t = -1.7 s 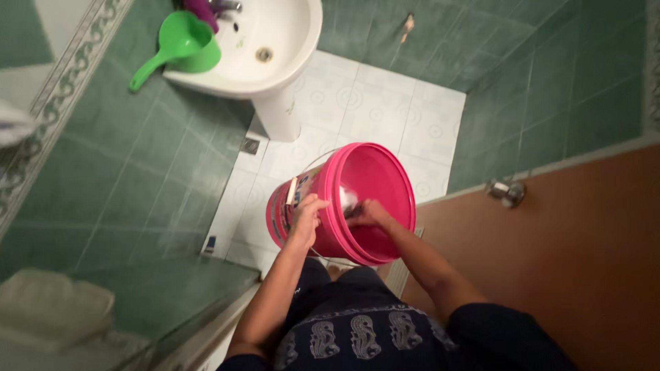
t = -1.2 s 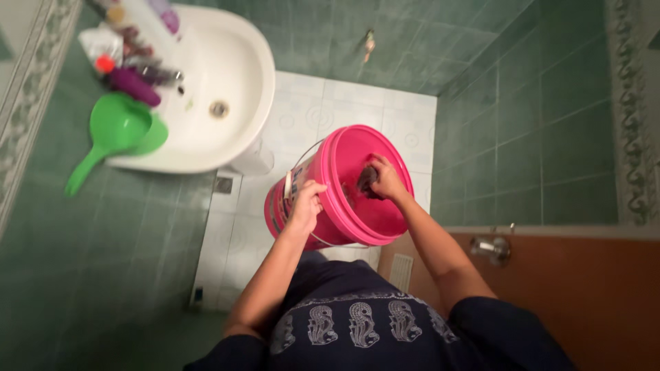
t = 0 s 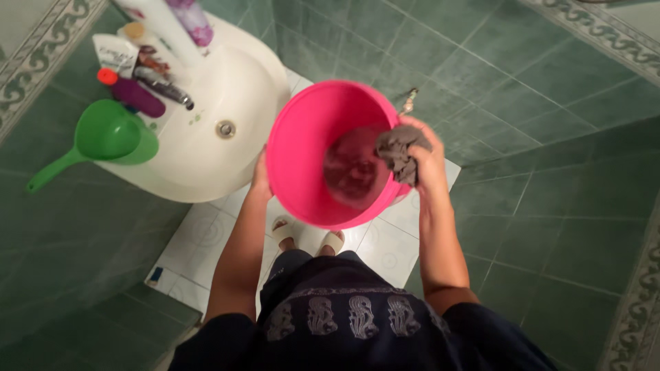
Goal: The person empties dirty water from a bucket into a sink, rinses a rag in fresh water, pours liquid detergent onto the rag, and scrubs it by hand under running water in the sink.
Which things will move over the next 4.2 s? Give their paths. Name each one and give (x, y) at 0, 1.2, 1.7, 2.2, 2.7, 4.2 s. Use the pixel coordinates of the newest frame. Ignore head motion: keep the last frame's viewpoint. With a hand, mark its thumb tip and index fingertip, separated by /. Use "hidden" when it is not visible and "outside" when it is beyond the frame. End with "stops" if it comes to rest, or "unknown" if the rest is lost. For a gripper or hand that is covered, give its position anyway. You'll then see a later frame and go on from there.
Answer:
pink plastic bucket: (338, 156) (328, 63) (328, 62) (340, 65) (350, 57) (361, 59)
dark gray rag: (401, 153) (308, 29) (307, 24) (297, 29) (284, 29) (260, 42)
left hand: (266, 146)/(284, 142) (287, 105)/(286, 97) (275, 95)/(280, 93) (271, 95)/(270, 94) (276, 97)/(270, 98) (286, 108)/(282, 107)
right hand: (411, 153)/(402, 119) (317, 20)/outside (315, 17)/(308, 0) (301, 24)/outside (288, 24)/outside (262, 44)/(269, 11)

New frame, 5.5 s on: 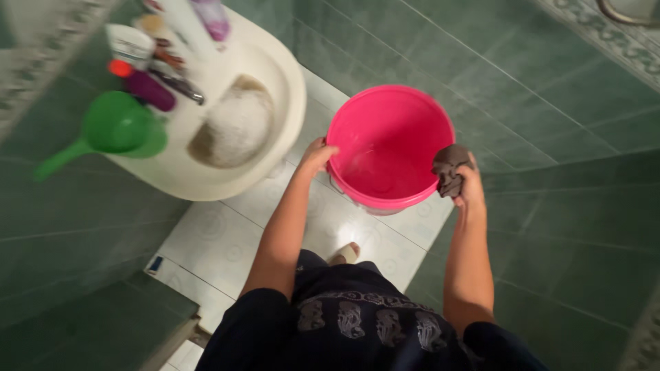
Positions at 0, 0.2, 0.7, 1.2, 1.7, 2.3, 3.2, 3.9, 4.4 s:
pink plastic bucket: (389, 148) (396, 169) (380, 172) (391, 169) (391, 158) stops
dark gray rag: (450, 169) (450, 187) (401, 188) (401, 197) (404, 185) (388, 178) (409, 198) (402, 192) (399, 199)
beige tap knob: hidden (434, 111) (434, 111) (434, 111) (434, 111) (430, 139) (445, 163) stops
left hand: (338, 150)/(340, 142) (345, 176)/(346, 165) (351, 192)/(338, 170) (367, 195)/(349, 191) (398, 185)/(389, 183) (401, 191)/(398, 190) (398, 185)/(402, 184) (389, 175)/(397, 183) (386, 190)/(397, 196)
right hand: (458, 168)/(457, 146) (459, 182)/(459, 164) (398, 173)/(402, 177) (399, 189)/(405, 188) (417, 183)/(410, 183) (428, 168)/(431, 164) (416, 180)/(407, 183) (404, 182)/(406, 183) (398, 194)/(398, 195)

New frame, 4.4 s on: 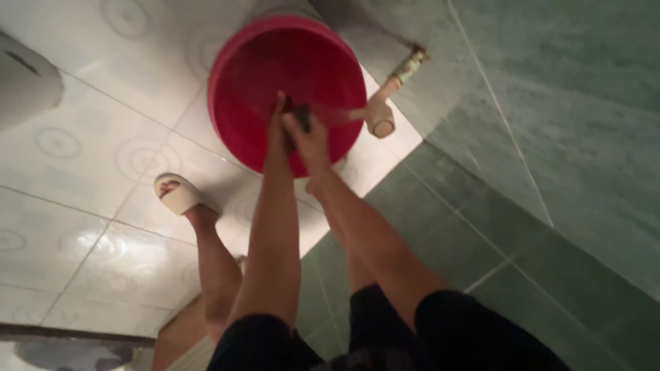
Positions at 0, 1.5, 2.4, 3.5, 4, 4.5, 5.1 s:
pink plastic bucket: (287, 94) (287, 94) (287, 94) (287, 94) (287, 94) (287, 94) (265, 110)
dark gray rag: (296, 121) (308, 109) (301, 113) (322, 139) (314, 133) (304, 128) (241, 163)
beige tap knob: (382, 124) (382, 124) (368, 122) (383, 123) stops
left hand: (280, 95)/(296, 105) (306, 103)/(304, 97) (304, 116)/(296, 105) (305, 140)/(310, 120) (291, 109)/(302, 112) (296, 121)/(300, 124) (222, 147)/(205, 122)
right hand: (295, 120)/(295, 118) (316, 92)/(318, 80) (333, 147)/(326, 135) (344, 119)/(328, 109) (291, 135)/(292, 142) (313, 112)/(308, 128) (319, 137)/(335, 112)

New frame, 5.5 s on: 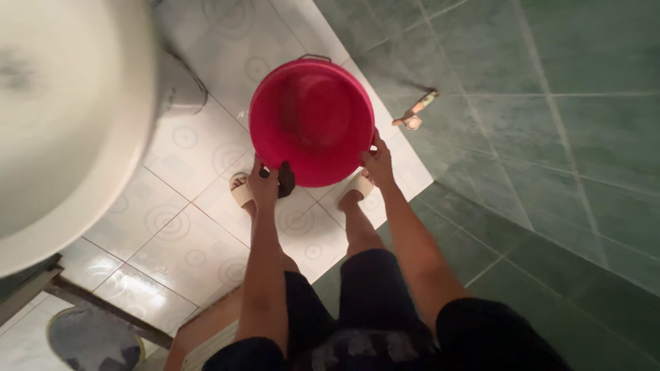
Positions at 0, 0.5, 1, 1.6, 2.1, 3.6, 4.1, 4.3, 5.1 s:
pink plastic bucket: (311, 123) (327, 114) (383, 134) (367, 28) (342, 14) (345, 145) (342, 154) (351, 157) (390, 172)
dark gray rag: (283, 179) (303, 158) (284, 125) (272, 113) (256, 112) (301, 182) (315, 189) (321, 194) (307, 184)
beige tap knob: (414, 122) (414, 122) (414, 122) (414, 122) (414, 122) (414, 122) (403, 148) (395, 156) (425, 165)
left hand: (275, 171)/(263, 155) (289, 145)/(284, 127) (265, 102)/(283, 99) (247, 88)/(263, 78) (229, 79)/(250, 63) (297, 163)/(292, 151) (311, 175)/(299, 167) (319, 178)/(311, 168) (289, 172)/(302, 167)
right hand: (362, 152)/(368, 130) (403, 128)/(440, 79) (330, 141)/(433, 38) (134, 141)/outside (99, 161)/outside (408, 164)/(415, 152) (399, 131)/(397, 138) (378, 150)/(385, 155) (332, 164)/(344, 135)

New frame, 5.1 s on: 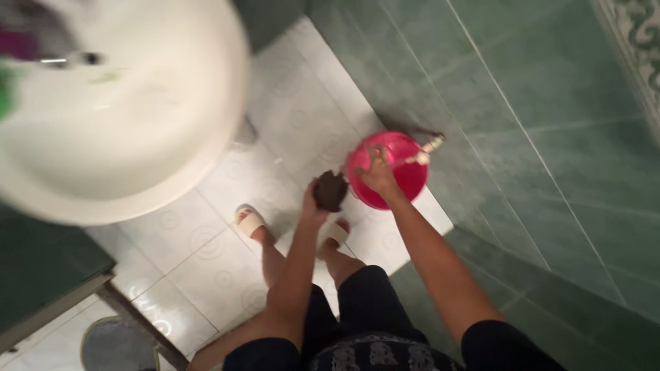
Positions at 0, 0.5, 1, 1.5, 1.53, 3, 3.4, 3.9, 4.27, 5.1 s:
dark gray rag: (330, 191) (233, 187) (179, 191) (267, 158) (276, 155) (329, 168) (310, 162) (273, 156) (236, 162) (263, 127)
purple bottle with orange cap: (16, 43) (16, 43) (82, 37) (303, 143) (331, 147) (447, 207) (451, 208) (387, 111) (114, 82) (255, 107)
left hand: (314, 178)/(326, 174) (200, 186)/(216, 165) (146, 194)/(158, 172) (238, 145)/(257, 134) (249, 143)/(269, 133) (310, 152)/(327, 148) (288, 148)/(306, 142) (245, 152)/(265, 141) (208, 165)/(227, 152) (252, 124)/(246, 109)
right hand: (356, 169)/(367, 140) (187, 86)/(169, 42) (141, 49)/(140, 3) (309, 136)/(330, 98) (329, 142)/(350, 107) (426, 199)/(443, 195) (433, 201)/(449, 200) (374, 106)/(393, 68) (169, 74)/(160, 24) (297, 91)/(267, 82)

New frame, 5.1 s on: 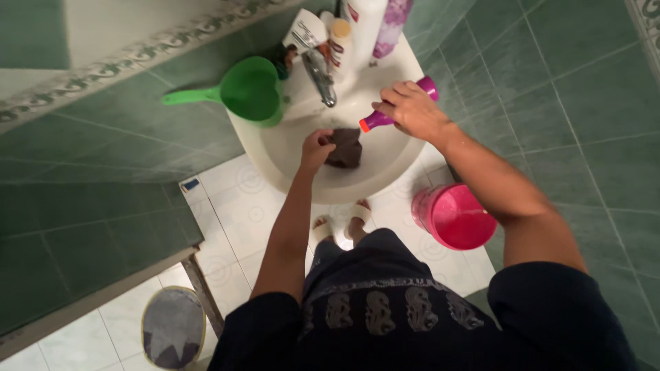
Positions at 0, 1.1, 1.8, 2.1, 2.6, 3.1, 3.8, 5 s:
purple bottle with orange cap: (399, 105) (416, 103) (310, 74) (299, 78) stops
chrome faucet lever: (315, 65) (315, 65) (324, 66) (328, 67) (323, 71) stops
left hand: (336, 143)/(334, 131) (339, 119)/(339, 114) (335, 150)/(325, 146) (318, 139)/(315, 141) (330, 124)/(337, 125) (325, 133)/(336, 134) (323, 139)/(334, 141) (319, 143)/(329, 142)
right hand: (395, 117)/(376, 106) (400, 113)/(383, 107) (304, 92)/(310, 57) (318, 95)/(325, 73) (372, 99)/(358, 102) (317, 155)/(319, 152) (321, 148)/(325, 162) (316, 156)/(323, 162)

